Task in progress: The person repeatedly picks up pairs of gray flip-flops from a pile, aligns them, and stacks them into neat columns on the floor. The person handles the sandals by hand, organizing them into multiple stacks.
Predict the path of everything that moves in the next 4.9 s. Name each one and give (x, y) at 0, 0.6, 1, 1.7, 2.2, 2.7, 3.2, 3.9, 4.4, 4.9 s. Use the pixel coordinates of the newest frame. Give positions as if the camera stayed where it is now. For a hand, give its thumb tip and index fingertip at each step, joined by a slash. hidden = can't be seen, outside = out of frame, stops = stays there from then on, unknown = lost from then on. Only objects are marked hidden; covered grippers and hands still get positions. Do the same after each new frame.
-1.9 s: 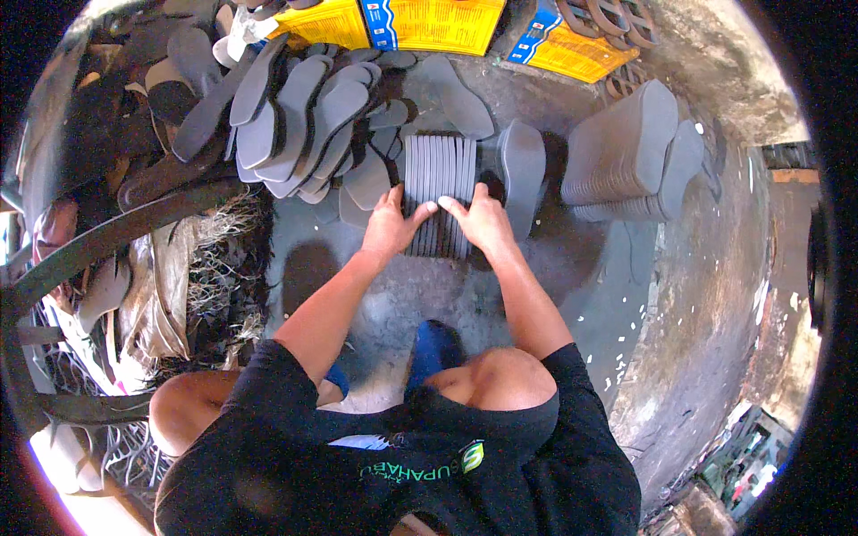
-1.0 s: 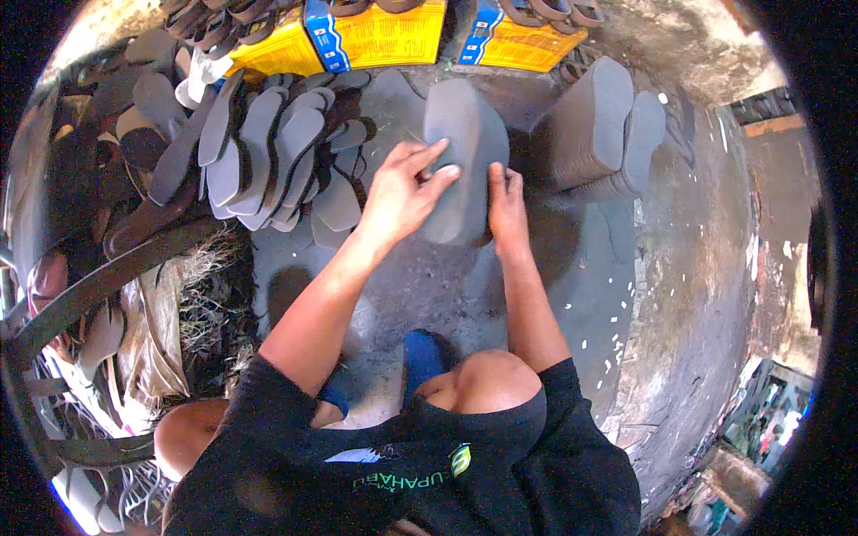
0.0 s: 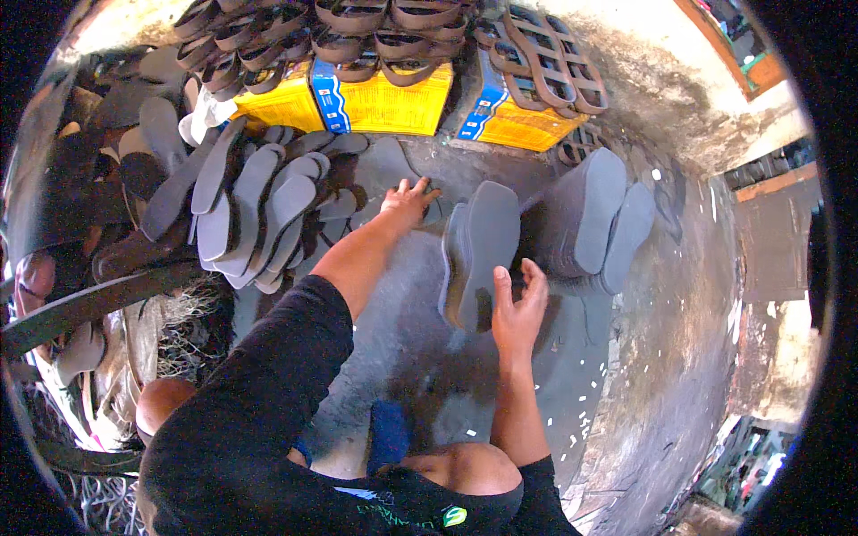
gray sandal sole: (399, 177) (378, 231) (368, 251) (286, 174) hidden hidden hidden hidden hidden hidden
small bunch of gray soles: (217, 166) (217, 166) (224, 181) (305, 261) (357, 273) (392, 253) (502, 235) (508, 241) stops
bunch of gray soles: hidden hidden hidden hidden (238, 241) (238, 241) (238, 241) (260, 222) (264, 233) (270, 232)
left hand: (418, 209)/(440, 188) (329, 187)/(277, 145) (247, 197)/(217, 155) (287, 262)/(311, 223) (378, 316)/(342, 219) (305, 236)/(270, 204) (325, 237)/(268, 188) (342, 247)/(299, 213) (280, 234)/(310, 241) (274, 249)/(267, 269)
right hand: (500, 271)/(526, 263) (385, 265)/(409, 251) (386, 272)/(401, 259) (328, 228)/(335, 198) (361, 300)/(384, 243) (388, 278)/(423, 265) (511, 216)/(515, 217) (279, 165)/(304, 135) (274, 200)/(299, 150) (317, 226)/(355, 210)

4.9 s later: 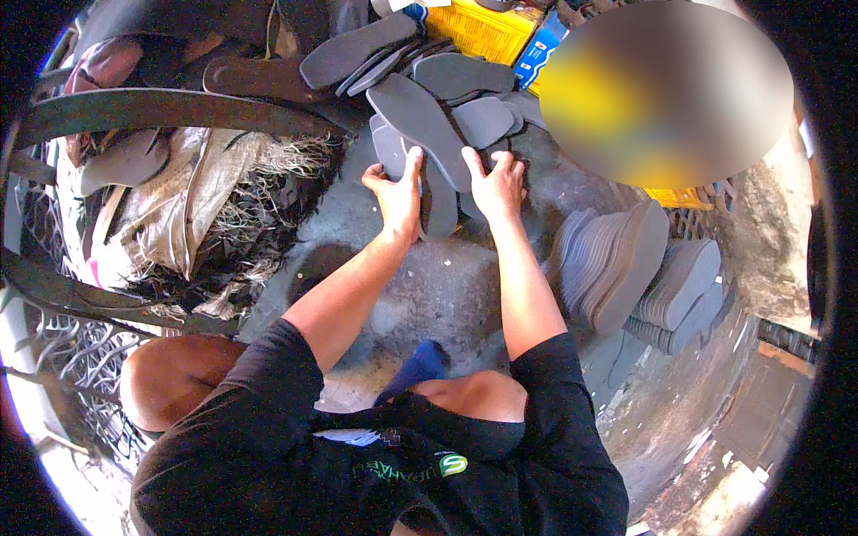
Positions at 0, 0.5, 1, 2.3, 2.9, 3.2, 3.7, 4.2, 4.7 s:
bunch of gray soles: (420, 131) (431, 136) (445, 145) (511, 238) (508, 215) (518, 227) (650, 274) (656, 279) (656, 279)
bunch of gray soles: hidden hidden hidden (459, 167) (464, 169) (465, 168) (475, 160) (489, 190) (521, 134)
left hand: (417, 150)/(386, 164) (441, 167)/(371, 149) (414, 144)/(384, 142) (513, 288)/(509, 200) (457, 194)/(445, 173) (461, 179)/(430, 153) (468, 178)/(445, 150) (483, 174)/(469, 167) (456, 104)/(434, 81)
right hand: (465, 152)/(499, 156) (522, 219)/(539, 212) (436, 166)/(480, 148) (484, 265)/(528, 232) (488, 246)/(523, 244) (503, 236)/(540, 234) (666, 274)/(658, 275) (519, 216)/(562, 194) (517, 140)/(530, 146)

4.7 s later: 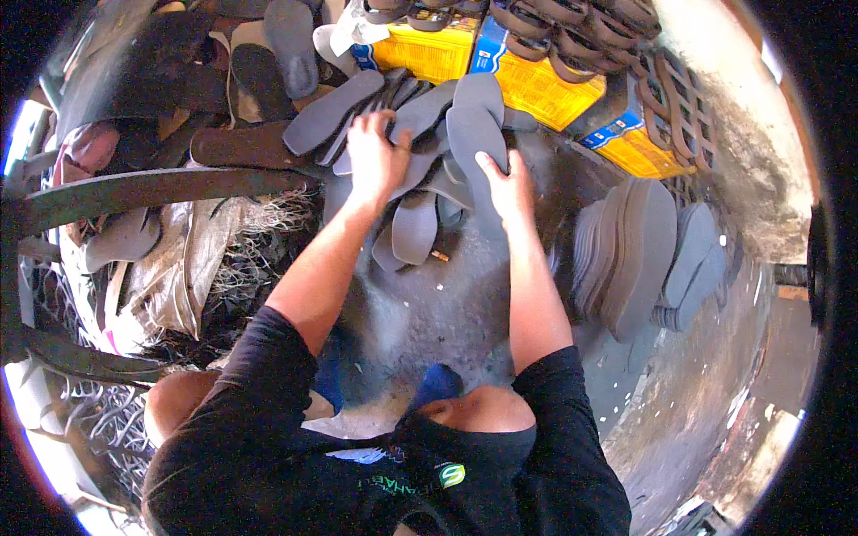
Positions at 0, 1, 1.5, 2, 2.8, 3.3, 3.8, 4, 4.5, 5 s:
bunch of gray soles: (477, 147) (433, 132) (438, 138) (454, 183) (491, 249) (509, 239) (501, 228) (496, 233) (506, 244) (521, 228)
left hand: (411, 132)/(386, 114) (404, 131)/(368, 79) (403, 132)/(405, 78) (423, 172)/(408, 120) (486, 302)/(472, 192) (490, 296)/(487, 205) (478, 253)/(453, 228) (485, 248)/(460, 224) (497, 258)/(475, 239) (448, 186)/(429, 167)
right hand: (477, 154)/(494, 155) (455, 138)/(461, 113) (446, 174)/(474, 149) (479, 203)/(475, 179) (463, 287)/(512, 228) (479, 271)/(521, 239) (477, 260)/(530, 245) (471, 271)/(526, 251) (472, 278)/(529, 265) (508, 247)/(533, 252)

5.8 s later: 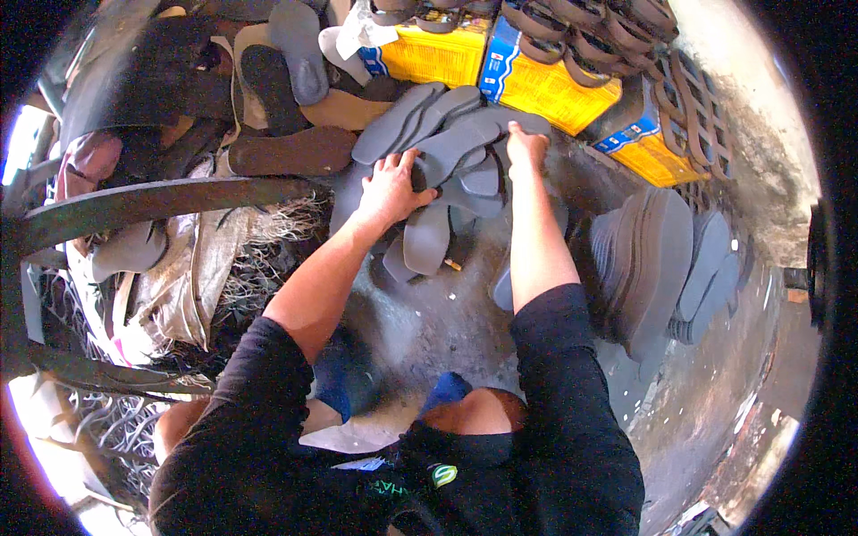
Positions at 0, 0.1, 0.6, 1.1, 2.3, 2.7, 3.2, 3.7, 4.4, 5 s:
bunch of gray soles: (453, 147) (460, 146) (462, 126) (451, 139) (442, 156) (460, 161) (430, 195) (420, 174) (546, 241) (547, 254)
gray sandal sole: (346, 201) (346, 201) (346, 201) (346, 201) hidden hidden hidden hidden (378, 157) (479, 177)
left hand: (432, 199)/(415, 153) (438, 200)/(422, 151) (418, 134)/(387, 116) (431, 137)/(380, 116) (463, 169)/(417, 119) (445, 199)/(444, 134) (488, 148)/(473, 86) (394, 131)/(397, 126) (384, 173)/(363, 149) (475, 218)/(457, 173)
right hand: (511, 119)/(523, 126) (524, 118)/(529, 123) (544, 114)/(544, 117) (477, 146)/(487, 152) (466, 159)/(477, 143) (466, 187)/(464, 130) (435, 192)/(469, 136) (441, 201)/(467, 158) (538, 232)/(582, 238) (545, 228)/(582, 222)

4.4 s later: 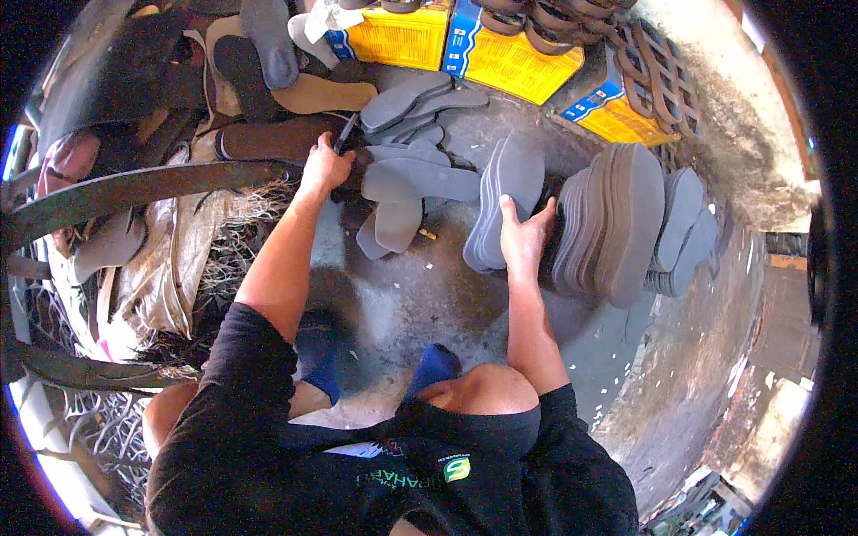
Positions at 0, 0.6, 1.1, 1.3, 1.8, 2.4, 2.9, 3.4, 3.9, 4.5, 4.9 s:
bunch of gray soles: (512, 194) (513, 200) (526, 220) (526, 220) (526, 220) (526, 220) (536, 209) (514, 215) stops
gray sandal sole: (343, 137) (442, 143) (516, 179) (523, 185) (698, 203) (635, 223) stops
small bunch of gray soles: (413, 180) (413, 180) (413, 180) (413, 180) (413, 180) (413, 180) (413, 180) (397, 159) (422, 180) (429, 182) (385, 219)
left hand: (350, 153)/(328, 132) (441, 184)/(421, 144) (494, 178)/(483, 169) (483, 176)/(487, 182) (485, 192)/(473, 187) (486, 180)/(489, 185) (520, 202)/(481, 179) (395, 181)/(367, 141) (418, 214)/(377, 187) (405, 225)/(393, 168) (368, 244)/(373, 192)
right hand: (505, 195)/(550, 198) (511, 188)/(548, 181) (498, 205)/(543, 190) (493, 214)/(542, 194) (681, 225)/(709, 207) (516, 248)/(547, 222) (518, 235)/(511, 236) (423, 262)/(428, 246) (412, 227)/(410, 224) (419, 219)/(440, 187) (404, 234)/(411, 198)

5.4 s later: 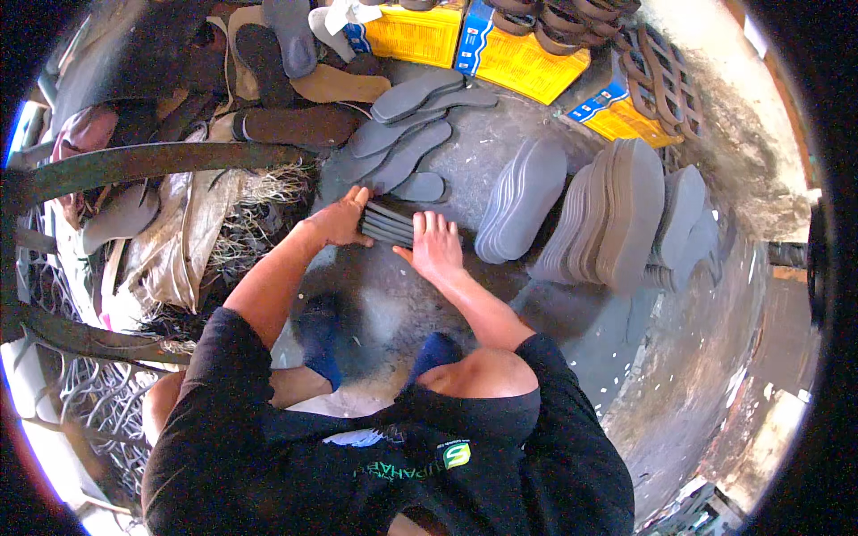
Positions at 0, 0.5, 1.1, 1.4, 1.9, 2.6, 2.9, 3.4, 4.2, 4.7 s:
small bunch of gray soles: (389, 224) (542, 184) (545, 186) (537, 186) stops
bunch of gray soles: (406, 127) (406, 127) (429, 118) (427, 118) (423, 169) (392, 183) (434, 116) (426, 151) (426, 160) (416, 161)
left hand: (369, 236)/(375, 185) (391, 128)/(413, 71) (431, 135)/(423, 85) (428, 130)/(421, 83) (424, 177)/(417, 138) (434, 188)/(423, 175) (420, 191)/(431, 134) (409, 197)/(411, 132) (438, 144)/(447, 116) (416, 134)/(424, 127)
right hand: (399, 249)/(424, 214) (540, 176)/(552, 196) (522, 191)/(563, 184) (511, 188)/(559, 179) (414, 203)/(441, 199) (438, 180)/(433, 184) (429, 174)/(449, 144) (437, 197)/(476, 175) (412, 197)/(460, 167) (406, 204)/(456, 175)

